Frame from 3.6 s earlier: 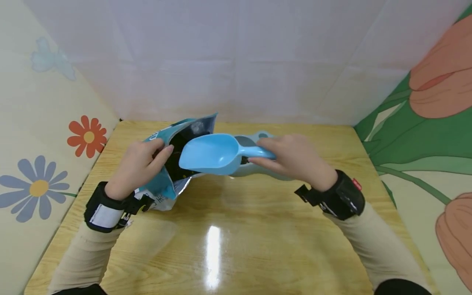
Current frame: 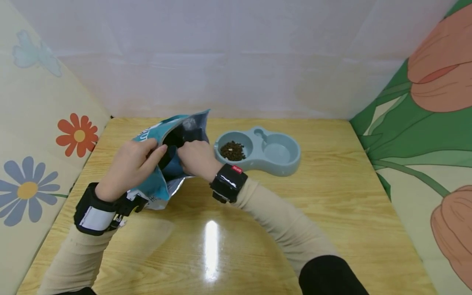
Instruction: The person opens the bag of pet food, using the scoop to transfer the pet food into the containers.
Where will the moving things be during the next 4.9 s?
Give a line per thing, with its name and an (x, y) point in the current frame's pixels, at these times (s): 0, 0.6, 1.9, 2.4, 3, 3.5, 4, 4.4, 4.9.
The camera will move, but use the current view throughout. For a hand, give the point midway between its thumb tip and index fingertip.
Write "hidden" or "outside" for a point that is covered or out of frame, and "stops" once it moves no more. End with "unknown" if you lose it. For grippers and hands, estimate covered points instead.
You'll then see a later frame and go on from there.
blue plastic scoop: (171, 168) (168, 164) (180, 154) (187, 154) (192, 152) (196, 151) (214, 148) (233, 143) (256, 138)
right hand: (194, 160) (189, 160) (207, 158) (219, 159) (227, 158) (236, 158) (257, 156) (273, 154) (297, 152)

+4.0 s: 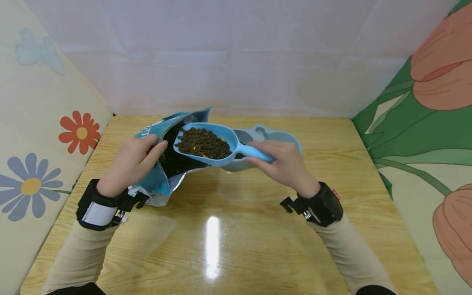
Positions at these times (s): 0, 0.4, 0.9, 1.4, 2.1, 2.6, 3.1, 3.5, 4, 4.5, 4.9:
blue plastic scoop: (215, 145) (233, 140) (257, 135) (287, 136) (304, 145) (300, 150) (295, 151) (298, 151) (309, 149) (307, 149) (305, 145)
right hand: (258, 153) (274, 151) (298, 149) (325, 152) (340, 159) (334, 159) (327, 151) (329, 151) (340, 152) (339, 153) (338, 147)

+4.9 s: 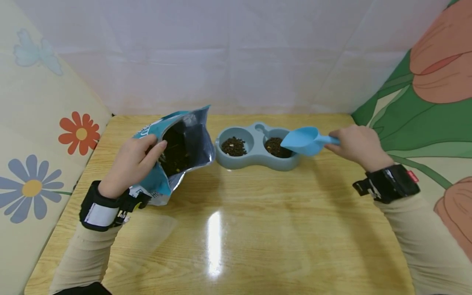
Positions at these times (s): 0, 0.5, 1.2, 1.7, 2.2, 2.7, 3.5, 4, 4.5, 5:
blue plastic scoop: (305, 142) (302, 143) (297, 149) (314, 156) (323, 170) (325, 176) stops
right hand: (338, 143) (338, 154) (332, 164) (344, 179) (349, 195) (348, 200) (346, 203) (343, 192) (318, 179) (295, 170)

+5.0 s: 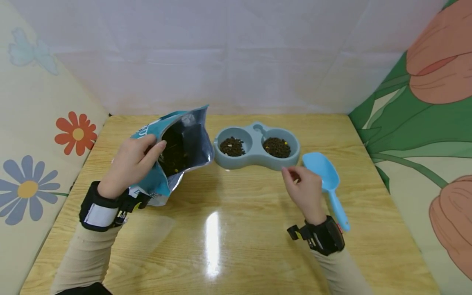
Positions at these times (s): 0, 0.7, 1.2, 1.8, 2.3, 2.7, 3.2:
right hand: (294, 171) (264, 164) (244, 161) (224, 159) (219, 162) (227, 159) unknown

